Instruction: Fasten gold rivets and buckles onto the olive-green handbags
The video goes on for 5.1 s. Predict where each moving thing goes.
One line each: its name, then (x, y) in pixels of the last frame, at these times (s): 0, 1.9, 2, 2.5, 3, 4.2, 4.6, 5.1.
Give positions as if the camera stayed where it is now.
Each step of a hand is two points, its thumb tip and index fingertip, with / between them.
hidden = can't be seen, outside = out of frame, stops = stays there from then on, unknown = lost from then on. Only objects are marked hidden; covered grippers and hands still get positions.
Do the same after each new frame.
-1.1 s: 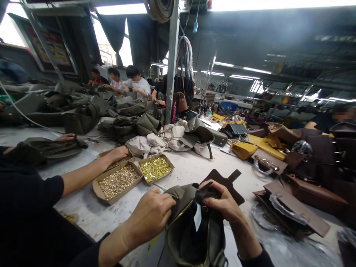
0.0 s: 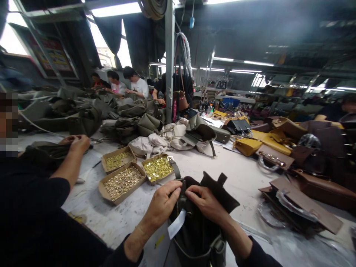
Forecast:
olive-green handbag: (199, 222) (191, 181) (189, 184) (182, 198) (172, 219) (187, 208) stops
gold rivet post: hidden hidden hidden (113, 164) (122, 152) (184, 182) hidden hidden
left hand: (180, 189)/(185, 187) (88, 134)/(85, 130) unknown
right hand: (186, 193)/(186, 201) (115, 172)/(117, 169) (115, 172)/(118, 168) (113, 167)/(115, 166) (122, 151)/(125, 151) (186, 184)/(186, 185) stops

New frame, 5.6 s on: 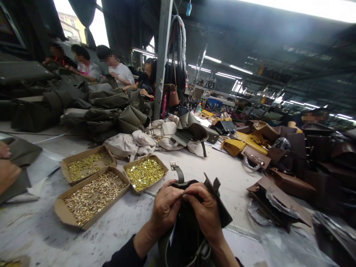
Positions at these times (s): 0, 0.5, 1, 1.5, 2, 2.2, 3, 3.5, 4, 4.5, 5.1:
olive-green handbag: (189, 228) (191, 231) (194, 236) (201, 237) (200, 242) (203, 241) (186, 238) (183, 235) (181, 237) (180, 233) (181, 233)
left hand: (180, 198)/(187, 197) (174, 192)/(178, 183) (180, 191)/(184, 188) (177, 189)/(184, 183) (181, 192)/(185, 185) (184, 192)/(191, 189) (186, 185)/(180, 190) (184, 186)/(182, 191) (184, 188)/(182, 193) (184, 188)/(182, 195) (184, 188)/(181, 196)
right hand: (186, 195)/(187, 197) (190, 204)/(190, 204) (199, 207)/(198, 209) (212, 198)/(208, 198) (206, 199)/(205, 200) (210, 197)/(207, 198) (189, 195)/(188, 198) (190, 195)/(186, 197) (189, 197)/(184, 200) stops

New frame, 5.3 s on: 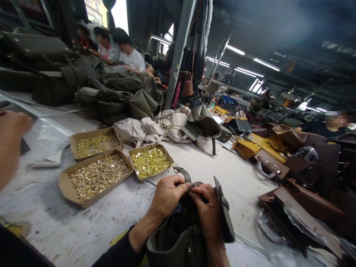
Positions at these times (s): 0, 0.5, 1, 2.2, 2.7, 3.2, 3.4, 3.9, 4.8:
olive-green handbag: (180, 231) (181, 232) (183, 236) (187, 240) (194, 247) (194, 240) (190, 239) (194, 227) hidden
left hand: (190, 184)/(185, 192) (188, 182)/(186, 192) (188, 193)/(192, 188) (181, 185)/(184, 179) (190, 193)/(194, 192) (187, 191)/(190, 189) (187, 192)/(191, 190) (193, 201)/(194, 197) unknown
right hand: (192, 192)/(192, 194) (193, 191)/(197, 192) (195, 191)/(197, 193) (195, 193)/(190, 194) (207, 196)/(201, 181) (201, 203)/(195, 211) (200, 204)/(196, 213) (232, 189)/(231, 184) (105, 187)/(99, 193)

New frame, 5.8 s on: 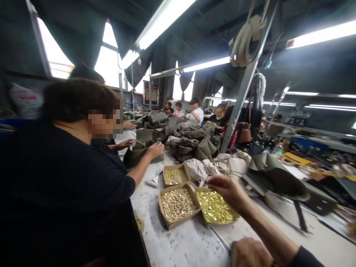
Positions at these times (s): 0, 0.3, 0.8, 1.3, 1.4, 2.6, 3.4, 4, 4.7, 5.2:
olive-green handbag: (270, 260) outside outside outside outside outside outside outside outside outside
gold rivet cap: (207, 183) (267, 211) outside outside outside outside outside outside outside hidden
left hand: (255, 255)/(257, 245) outside/(289, 263) outside outside outside outside outside outside outside outside
right hand: (206, 187)/(206, 187) (269, 211)/(264, 211) outside outside outside outside outside outside outside outside

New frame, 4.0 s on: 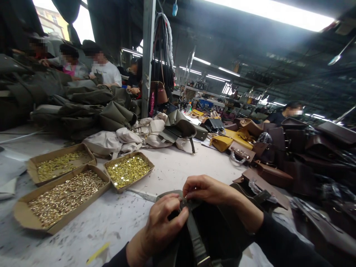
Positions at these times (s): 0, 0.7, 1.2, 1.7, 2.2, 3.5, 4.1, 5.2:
olive-green handbag: (205, 234) (206, 237) (206, 244) (207, 244) (206, 243) (204, 247) (204, 245) (198, 249)
left hand: (182, 211)/(188, 213) (183, 217)/(189, 220) (184, 214)/(189, 216) (183, 212)/(188, 217) (183, 213)/(188, 217) (180, 212)/(185, 213) (175, 196)/(174, 193) (178, 189)/(182, 186)
right hand: (186, 199)/(184, 201) (189, 203)/(183, 210) (184, 203)/(189, 208) (179, 209)/(189, 209) (186, 207)/(183, 208) (181, 205)/(186, 210) (185, 209)/(177, 196) (177, 181)/(178, 184)

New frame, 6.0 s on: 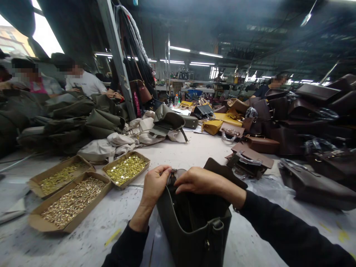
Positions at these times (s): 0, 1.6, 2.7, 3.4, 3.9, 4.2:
olive-green handbag: (194, 219) (179, 212) (179, 219) (189, 230) (182, 225) (180, 225)
left hand: (171, 169)/(172, 169) (164, 233)/(174, 215) (186, 188)/(188, 182) (183, 183)/(187, 179) stops
right hand: (179, 187)/(177, 187) (198, 176)/(198, 168) (195, 180)/(191, 184) (200, 203)/(189, 197) (186, 221)/(178, 216) (175, 240)/(167, 234)

